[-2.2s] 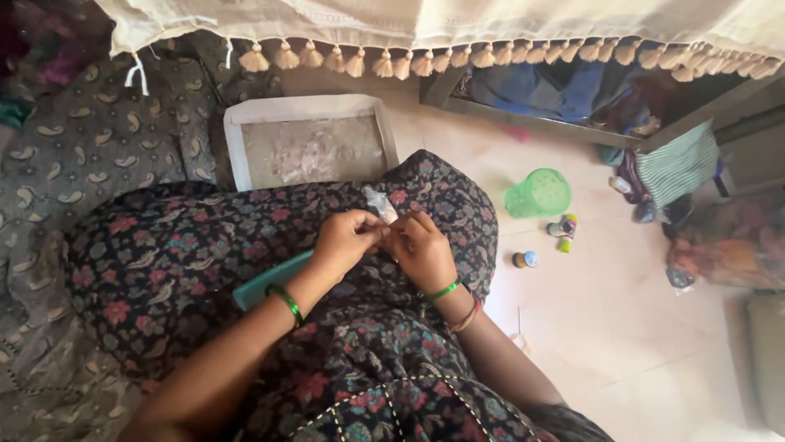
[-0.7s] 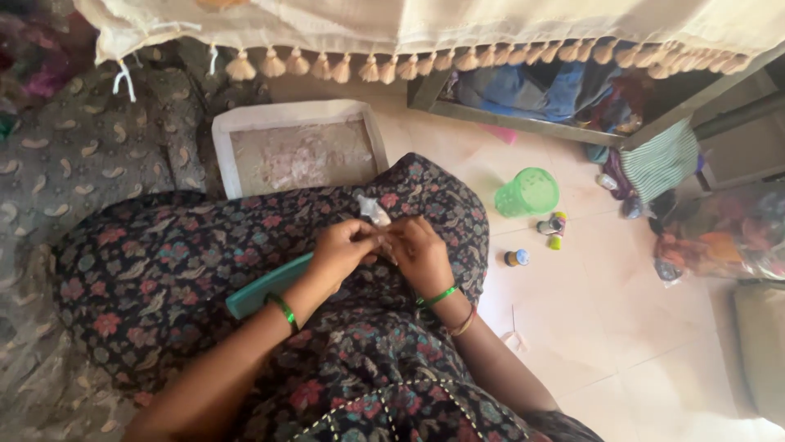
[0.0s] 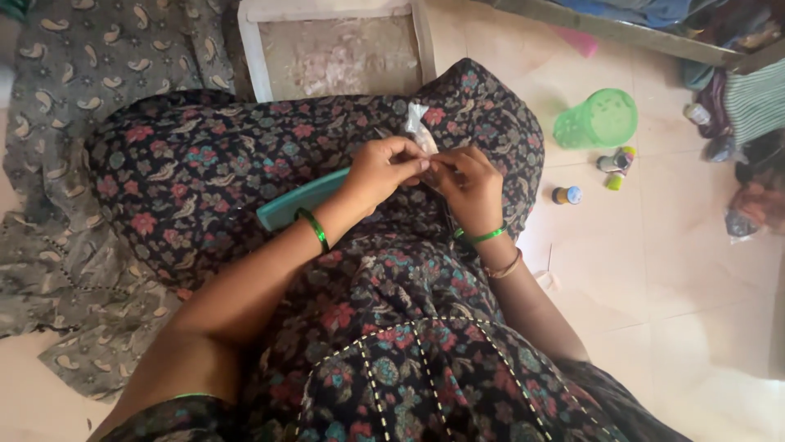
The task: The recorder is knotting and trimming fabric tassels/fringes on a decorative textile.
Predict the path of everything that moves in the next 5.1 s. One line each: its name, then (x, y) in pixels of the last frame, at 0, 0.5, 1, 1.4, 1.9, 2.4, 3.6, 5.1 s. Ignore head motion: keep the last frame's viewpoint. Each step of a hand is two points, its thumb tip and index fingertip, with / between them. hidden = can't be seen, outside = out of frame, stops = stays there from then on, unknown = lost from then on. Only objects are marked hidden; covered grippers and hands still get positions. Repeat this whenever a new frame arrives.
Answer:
small clear plastic bag: (421, 131) (426, 144) (425, 146) (428, 143) (427, 139) (434, 133) (439, 140) (449, 129)
bundle of pale pink thread: (426, 142) (429, 155) (430, 158) (429, 153) (431, 150) (439, 142) (440, 149) (443, 140)
left hand: (424, 162)/(425, 160) (427, 169)/(424, 168) (427, 171)/(422, 172) (435, 175)/(424, 165) (424, 165)/(416, 159) (414, 142)/(410, 142) (424, 153)/(424, 147) (432, 145)/(420, 127)
right hand: (435, 166)/(436, 157) (440, 175)/(443, 171) (438, 170)/(440, 165) (441, 175)/(442, 169) (438, 173)/(436, 168) (434, 168)/(435, 163) (439, 174)/(438, 162) (467, 157)/(468, 142)

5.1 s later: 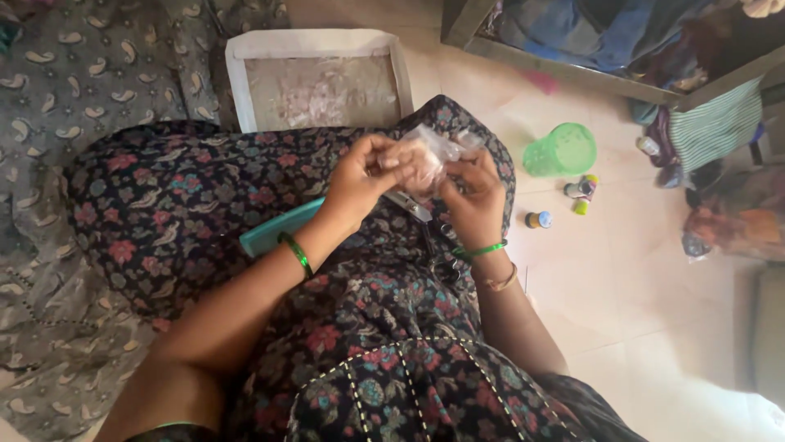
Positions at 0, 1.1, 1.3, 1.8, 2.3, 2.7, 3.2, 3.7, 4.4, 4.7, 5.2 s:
small clear plastic bag: (426, 157) (410, 147) (395, 158) (362, 137) (395, 162) (402, 143) (282, 76) outside hidden hidden hidden
bundle of pale pink thread: (421, 167) (407, 158) (390, 172) (403, 157) (416, 179) (433, 167) (538, 165) (489, 154) (469, 152) (454, 153) (446, 153)
left hand: (410, 173)/(399, 156) (376, 133)/(373, 131) (382, 138)/(377, 141) (339, 109)/(329, 120) (386, 143)/(379, 132) (377, 158)/(379, 155) (233, 90)/(244, 93) outside outside (117, 38)/outside (197, 69)/(181, 13)
right hand: (443, 182)/(444, 169) (437, 171)/(443, 152) (421, 174)/(424, 166) (452, 177)/(453, 173) (415, 202)/(439, 144) (438, 170)/(460, 155) (567, 155)/(577, 162) (508, 136)/(517, 132) (490, 142)/(498, 142) (475, 139)/(482, 140) (464, 140)/(470, 141)

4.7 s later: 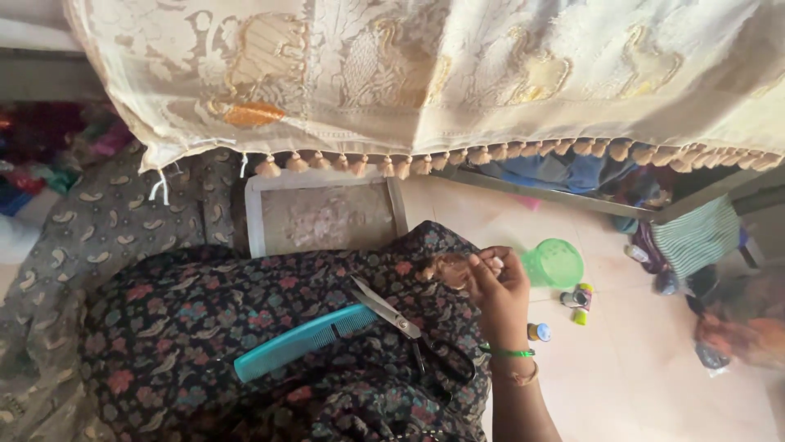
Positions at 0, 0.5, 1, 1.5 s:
bundle of pale pink thread: (456, 270) (449, 270) (454, 293) (373, 327)
left hand: (196, 200)/(181, 166) (250, 221)/(244, 186) (297, 272)/(297, 241) (377, 347)/(371, 320)
right hand: (474, 258)/(481, 258) (464, 259)/(471, 260) (458, 302)/(453, 277) (405, 323)/(393, 306)

